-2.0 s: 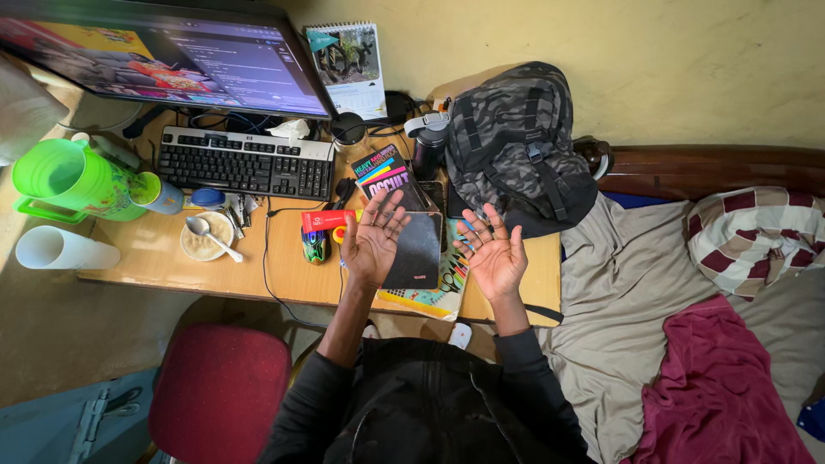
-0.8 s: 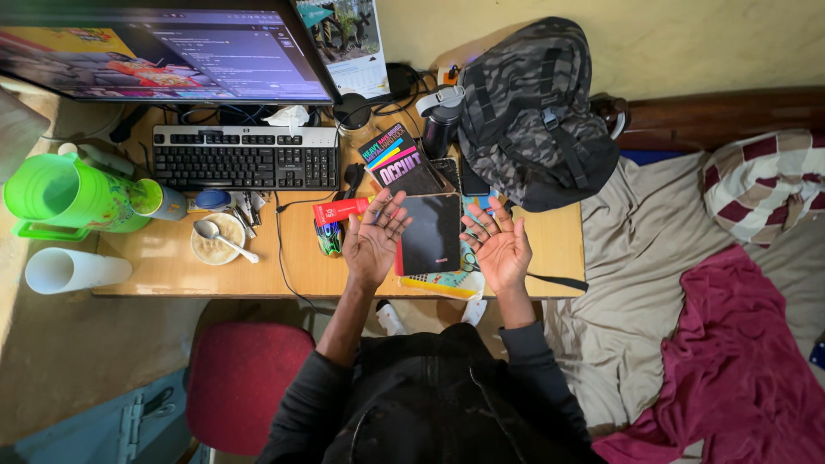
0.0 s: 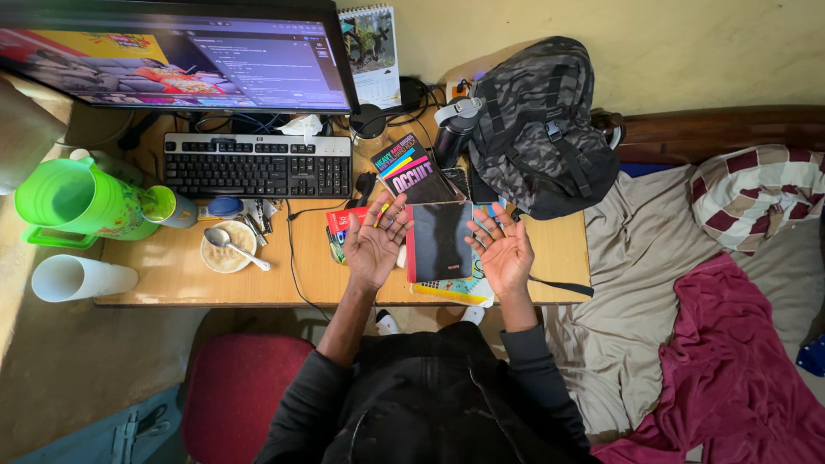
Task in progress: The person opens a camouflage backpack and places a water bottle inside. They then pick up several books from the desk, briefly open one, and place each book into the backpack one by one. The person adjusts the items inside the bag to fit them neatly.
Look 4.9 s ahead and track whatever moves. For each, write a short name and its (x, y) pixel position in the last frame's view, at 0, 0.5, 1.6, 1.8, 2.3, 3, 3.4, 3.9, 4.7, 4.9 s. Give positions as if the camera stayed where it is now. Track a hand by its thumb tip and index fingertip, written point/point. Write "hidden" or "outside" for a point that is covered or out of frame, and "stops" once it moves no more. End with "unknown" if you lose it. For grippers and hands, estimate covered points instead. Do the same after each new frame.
grey camouflage backpack: (540, 129) (540, 129) (540, 129) (540, 129) (540, 129) (522, 150) (559, 150) (483, 180) (461, 312) (470, 332)
left hand: (350, 213)/(386, 194) (361, 214)/(391, 197) (407, 140)/(416, 114) (408, 144)/(419, 113) (412, 132)/(416, 110) (492, 179)/(472, 145) (523, 155)/(520, 146) (447, 162)/(462, 137) (414, 301)/(398, 288) (477, 355)/(480, 307)
right hand: (524, 222)/(494, 205) (527, 212)/(496, 201) (440, 132)/(439, 109) (436, 129)/(433, 107) (443, 139)/(440, 100) (570, 126)/(557, 114) (657, 117)/(649, 92) (549, 229)/(548, 215) (520, 340)/(528, 310) (516, 357)/(524, 329)

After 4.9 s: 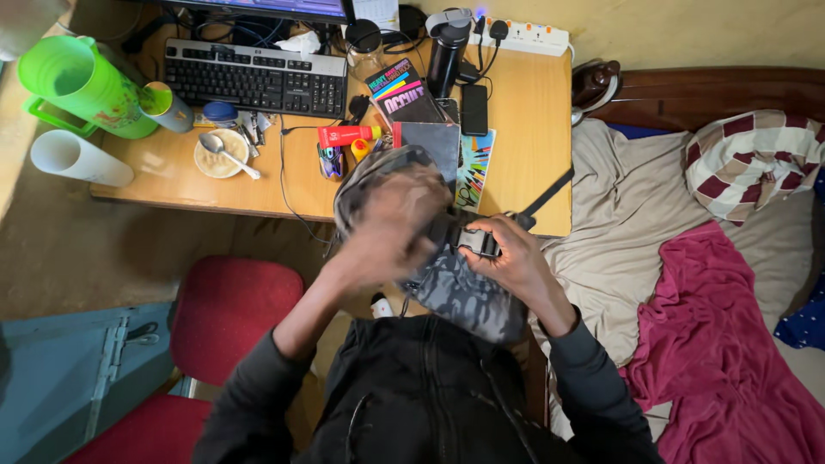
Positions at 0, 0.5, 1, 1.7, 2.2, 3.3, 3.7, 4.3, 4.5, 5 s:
grey camouflage backpack: (436, 251) (432, 262) (438, 256) (434, 278) (432, 270) (436, 257) (435, 258) (484, 236) (465, 259) (457, 257)
left hand: (424, 245)/(432, 195) (479, 259)/(472, 222) (469, 259)/(480, 226) (458, 288)/(475, 249) (464, 296)/(468, 262) (442, 323)/(445, 297) (447, 324)/(447, 299) (489, 262)/(494, 223) (492, 271)/(501, 233) (482, 290)/(490, 261)
right hand: (463, 253)/(473, 225) (489, 256)/(500, 226) (489, 258)/(503, 242) (479, 284)/(489, 251) (479, 296)/(482, 257) (487, 221)/(488, 180) (495, 209)/(498, 187) (517, 252)/(530, 218) (521, 258)/(532, 223) (488, 290)/(500, 274)

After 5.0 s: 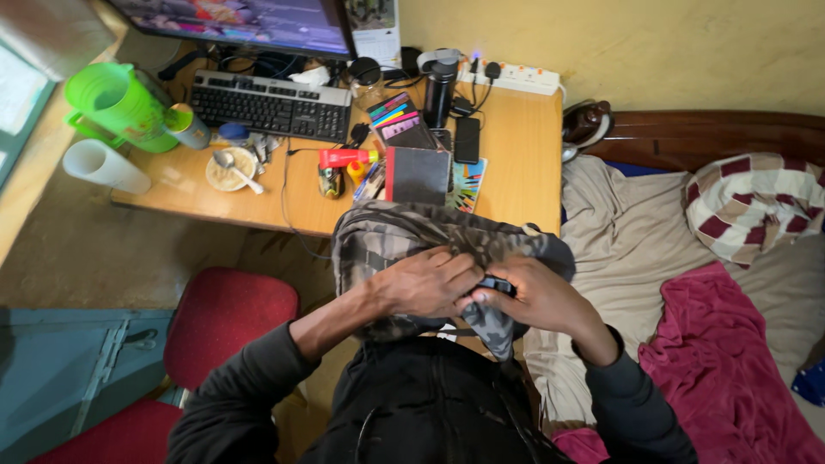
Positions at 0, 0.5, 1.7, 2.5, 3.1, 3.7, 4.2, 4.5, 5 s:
grey camouflage backpack: (445, 268) (439, 272) (462, 228) (428, 208) (434, 221) (420, 211) (422, 224) (423, 229) (450, 275)
left hand: (468, 300)/(476, 271) (463, 301)/(463, 277) (409, 253)/(347, 197) (363, 144)/(375, 143) (418, 162)/(426, 164) (435, 243)/(417, 191) (425, 293)/(427, 250) (430, 292)/(429, 267) (442, 293)/(460, 274)
right hand: (474, 300)/(487, 287) (480, 289)/(493, 303) (516, 207)/(520, 233) (496, 222)/(525, 202) (441, 283)/(422, 254) (453, 265)/(447, 248) (431, 265)/(437, 257) (429, 270)/(437, 269) (485, 271)/(501, 278)

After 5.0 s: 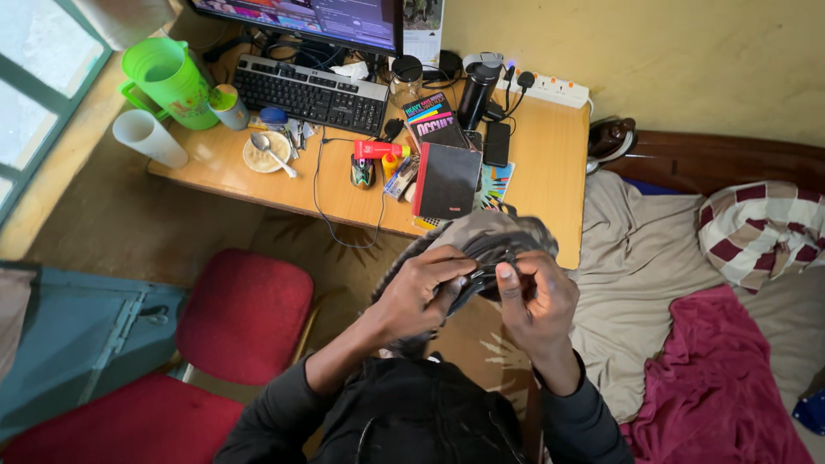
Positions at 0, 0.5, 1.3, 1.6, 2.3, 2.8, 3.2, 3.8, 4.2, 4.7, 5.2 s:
grey camouflage backpack: (467, 264) (490, 331) (505, 298) (485, 292) (480, 299) (454, 277) (458, 282) (482, 303) (509, 286) (439, 296) (441, 318)
left hand: (457, 281)/(476, 264) (453, 315)/(484, 293) (480, 304)/(493, 274) (491, 325)/(494, 269) (481, 307)/(492, 276) (433, 298)/(459, 263) (452, 297)/(460, 275) (401, 268)/(426, 234) (466, 237)/(461, 238) (459, 296)/(473, 260) (430, 314)/(439, 297)
right hand: (501, 262)/(516, 270) (557, 289)/(558, 304) (573, 274)/(565, 281) (544, 279)/(535, 282) (529, 284)/(522, 284) (559, 286)/(551, 295) (537, 280)/(543, 271) (511, 273)/(516, 276) (491, 300)/(509, 301) (536, 284)/(550, 268) (497, 286)/(502, 263)

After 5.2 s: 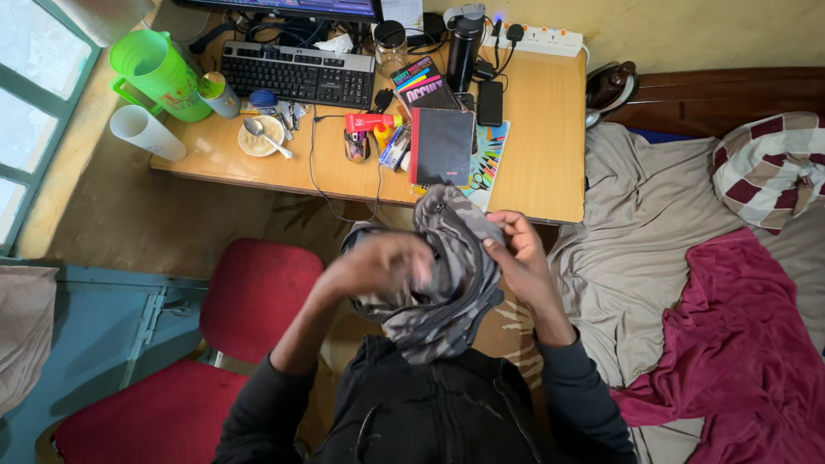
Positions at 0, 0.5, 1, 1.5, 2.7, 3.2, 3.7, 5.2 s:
grey camouflage backpack: (432, 277) (461, 254) (457, 273) (419, 271) (448, 281) (448, 288) (457, 285) (455, 287)
left hand: (420, 273)/(428, 257) (428, 220)/(437, 210) (455, 248)/(450, 248) (460, 281)/(450, 254) (434, 275)/(413, 255) (455, 260)/(458, 233) (466, 267)/(464, 236) (445, 271)/(464, 253)
right hand: (486, 242)/(489, 219) (519, 235)/(513, 228) (481, 270)/(486, 251) (473, 265)/(469, 252) (519, 227)/(510, 221) (497, 232)/(496, 229) (484, 238)/(475, 236) (519, 221)/(511, 226)

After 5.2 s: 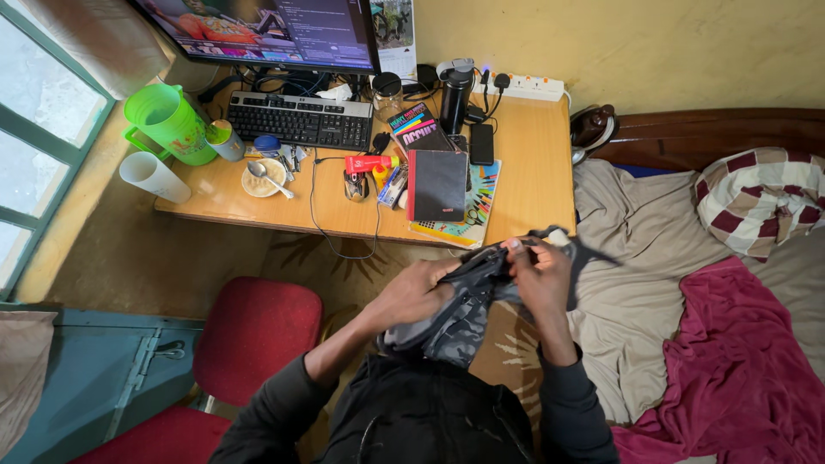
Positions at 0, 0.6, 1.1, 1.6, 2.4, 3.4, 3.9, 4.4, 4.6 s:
grey camouflage backpack: (458, 307) (495, 272) (546, 258) (532, 202) (544, 116) (519, 160) (520, 165) (526, 163) (524, 158)
left hand: (448, 291)/(464, 273) (508, 212)/(506, 220) (510, 171)/(516, 177) (479, 165)/(469, 141) (489, 170)/(461, 149) (474, 181)/(448, 163) (479, 213)/(451, 220) (489, 221)/(460, 223) (462, 221)/(440, 221)
right hand: (514, 240)/(506, 245) (502, 304)/(543, 234) (586, 282)/(601, 260) (642, 146)/(628, 144) (577, 76)/(573, 55) (549, 180)/(558, 161) (544, 131)/(561, 97) (497, 187)/(500, 168) (480, 195)/(480, 181)

